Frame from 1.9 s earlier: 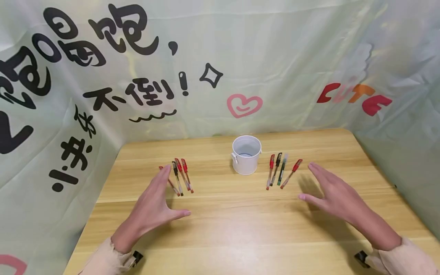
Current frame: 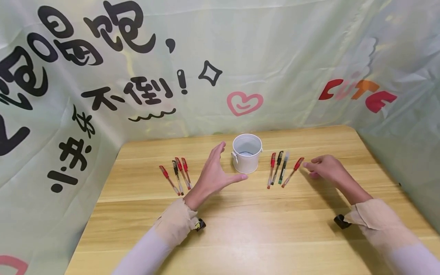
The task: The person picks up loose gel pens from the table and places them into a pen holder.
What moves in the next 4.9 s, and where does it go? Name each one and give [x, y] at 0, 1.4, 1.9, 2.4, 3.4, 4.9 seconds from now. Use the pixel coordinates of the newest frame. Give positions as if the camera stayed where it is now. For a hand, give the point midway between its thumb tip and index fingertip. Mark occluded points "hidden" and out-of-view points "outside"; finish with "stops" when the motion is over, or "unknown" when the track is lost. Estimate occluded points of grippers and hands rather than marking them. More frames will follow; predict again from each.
small white bucket pen holder: [247, 154] [247, 153] [247, 152] [247, 154] [246, 157] [242, 166]
red gel pen: [293, 172] [293, 172] [294, 173] [302, 175] [306, 171] [294, 156]
left hand: [239, 158] [250, 148] [253, 148] [252, 150] [252, 153] [247, 163]
right hand: [313, 162] [303, 170] [302, 170] [302, 170] [305, 162] [296, 146]

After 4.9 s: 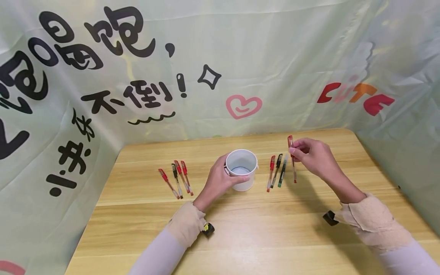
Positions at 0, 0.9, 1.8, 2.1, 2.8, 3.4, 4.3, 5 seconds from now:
small white bucket pen holder: [241, 169] [237, 173] [236, 176] [235, 176] [233, 178] [232, 181] [231, 185] [231, 186]
red gel pen: [293, 159] [290, 155] [279, 150] [275, 149] [256, 148] [235, 160] [224, 174] [224, 180]
left hand: [247, 166] [242, 171] [240, 174] [239, 175] [238, 177] [237, 179] [237, 180] [235, 183]
right hand: [295, 149] [293, 146] [284, 142] [281, 141] [261, 142] [238, 155] [225, 175] [225, 182]

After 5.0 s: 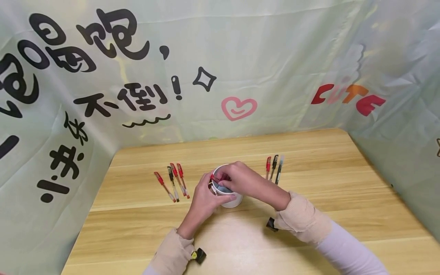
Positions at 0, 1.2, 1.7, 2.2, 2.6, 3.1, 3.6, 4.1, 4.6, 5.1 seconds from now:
dark green pen with clear cap: [279, 170] [279, 170] [279, 170] [279, 170] [279, 170] [279, 170] [276, 173] [285, 174] [287, 175] [283, 168]
right hand: [222, 184] [222, 178] [250, 152] [268, 146] [279, 148] [286, 158] [288, 161] [288, 162] [289, 163] [286, 160]

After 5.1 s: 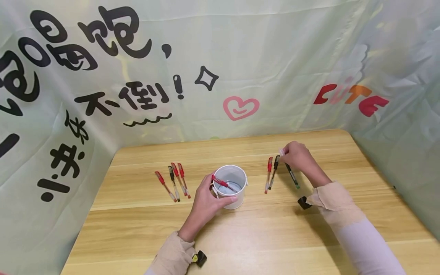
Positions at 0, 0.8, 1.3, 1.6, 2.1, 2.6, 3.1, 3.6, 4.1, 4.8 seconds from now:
dark green pen with clear cap: [290, 170] [277, 161] [266, 156] [260, 156] [248, 156] [238, 162] [229, 170] [230, 175] [228, 180] [227, 184]
right hand: [288, 161] [273, 146] [265, 142] [259, 143] [249, 146] [239, 153] [229, 163] [227, 169] [225, 175] [224, 179]

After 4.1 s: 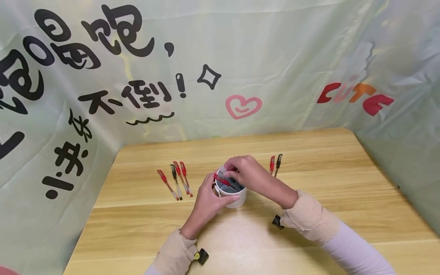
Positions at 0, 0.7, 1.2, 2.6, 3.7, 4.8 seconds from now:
right hand: [227, 174] [227, 178] [227, 177] [252, 152] [279, 148] [285, 160]

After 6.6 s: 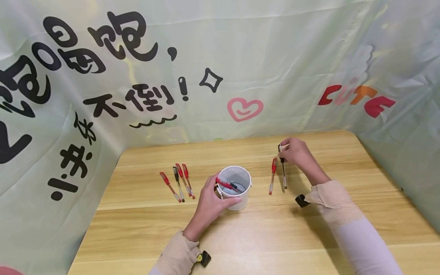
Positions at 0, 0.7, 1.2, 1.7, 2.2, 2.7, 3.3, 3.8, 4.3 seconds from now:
black gel pen: [283, 167] [270, 155] [256, 149] [244, 149] [235, 158] [232, 166] [229, 173] [230, 177] [229, 180]
right hand: [284, 150] [269, 137] [260, 132] [250, 135] [238, 145] [232, 154] [227, 162] [225, 168] [224, 173]

